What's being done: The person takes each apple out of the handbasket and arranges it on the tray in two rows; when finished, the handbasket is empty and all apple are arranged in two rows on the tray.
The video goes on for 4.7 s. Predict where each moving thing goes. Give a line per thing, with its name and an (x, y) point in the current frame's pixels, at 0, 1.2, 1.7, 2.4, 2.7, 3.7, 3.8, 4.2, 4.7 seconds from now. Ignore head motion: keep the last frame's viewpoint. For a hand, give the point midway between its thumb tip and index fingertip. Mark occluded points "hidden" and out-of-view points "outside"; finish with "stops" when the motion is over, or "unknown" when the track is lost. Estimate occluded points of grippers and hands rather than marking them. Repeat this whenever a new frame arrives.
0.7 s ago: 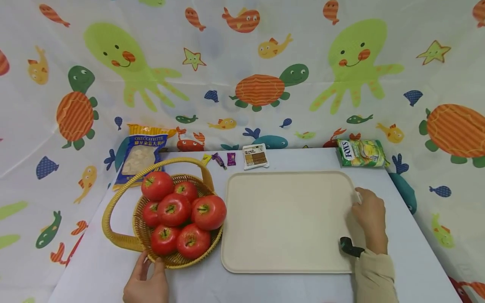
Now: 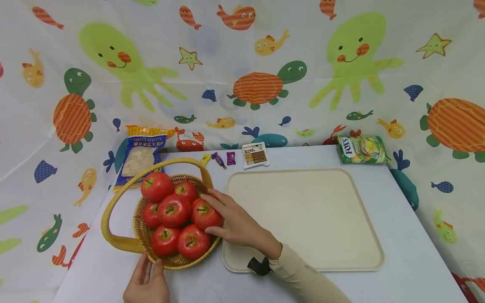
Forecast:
red apple: (206, 213) (245, 175) (237, 176) stops
red apple: (174, 210) (174, 210) (174, 210) (174, 210) (174, 210) (179, 205) (186, 203) (225, 194) (271, 173)
right hand: (198, 213) (238, 174) (230, 176) (209, 179) (173, 207) (169, 206) (175, 203) (216, 193) (264, 170)

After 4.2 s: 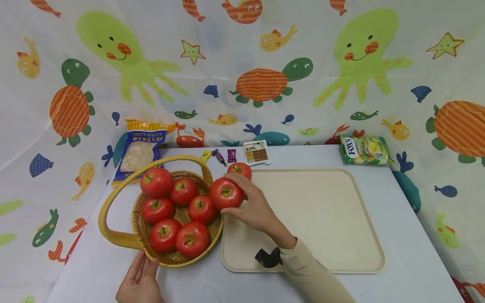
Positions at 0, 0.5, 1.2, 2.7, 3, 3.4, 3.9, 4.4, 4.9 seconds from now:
red apple: (227, 194) (273, 172) stops
red apple: (157, 183) (157, 183) (157, 183) (153, 183) (154, 183) (165, 186) (202, 201) (286, 175) (304, 171)
right hand: (217, 192) (265, 169) (263, 170) (142, 187) (143, 186) (154, 187) (191, 200) (277, 174) (299, 168)

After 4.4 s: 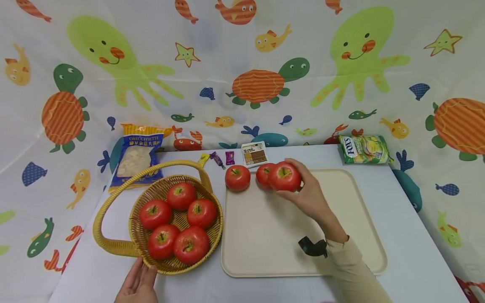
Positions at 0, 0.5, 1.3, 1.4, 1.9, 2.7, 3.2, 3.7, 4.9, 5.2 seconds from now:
red apple: (284, 178) (303, 172) stops
red apple: (191, 245) (191, 245) (191, 245) (191, 245) (191, 245) (190, 247) (190, 246) (189, 247) (220, 211) (282, 177)
right hand: (276, 176) (297, 169) (298, 166) (292, 164) (202, 215) (183, 248) (182, 247) (179, 248) (209, 209) (272, 174)

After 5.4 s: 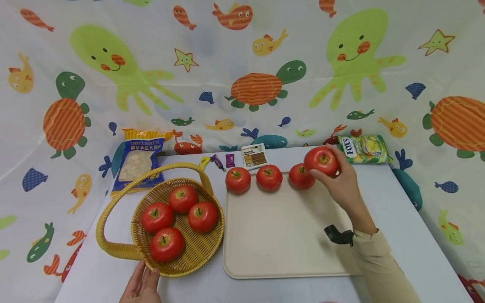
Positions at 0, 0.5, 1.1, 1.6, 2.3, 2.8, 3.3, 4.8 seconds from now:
red apple: (321, 162) (339, 173) stops
red apple: (203, 216) (203, 216) (203, 216) (203, 216) (199, 221) (196, 223) (208, 210) (237, 212)
right hand: (313, 158) (336, 167) (334, 169) (274, 168) (189, 224) (186, 225) (198, 210) (228, 210)

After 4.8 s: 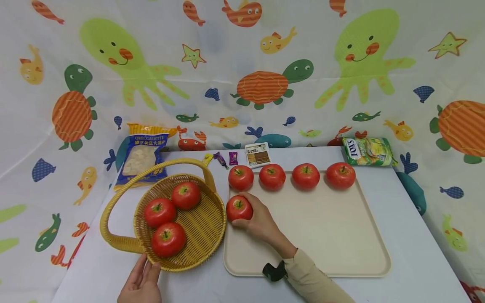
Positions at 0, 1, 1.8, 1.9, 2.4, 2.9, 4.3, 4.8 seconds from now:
red apple: (186, 195) (186, 195) (181, 197) (181, 198) (184, 206) (179, 205) (275, 204) (275, 207)
right hand: (231, 208) (184, 200) (168, 196) (170, 198) (173, 206) (169, 207) (266, 203) (266, 207)

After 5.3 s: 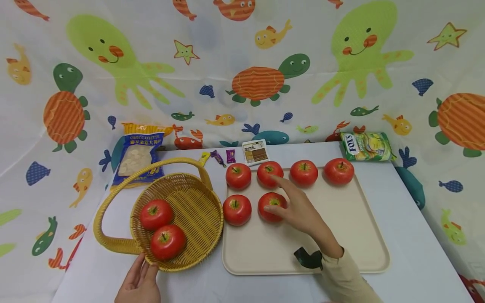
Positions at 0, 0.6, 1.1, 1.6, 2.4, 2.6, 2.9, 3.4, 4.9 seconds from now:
red apple: (156, 215) (156, 215) (151, 219) (167, 209) (170, 204) (176, 203) (185, 204) (231, 197) (312, 206)
right hand: (260, 194) (151, 204) (141, 223) (155, 211) (161, 206) (165, 205) (172, 205) (219, 197) (306, 202)

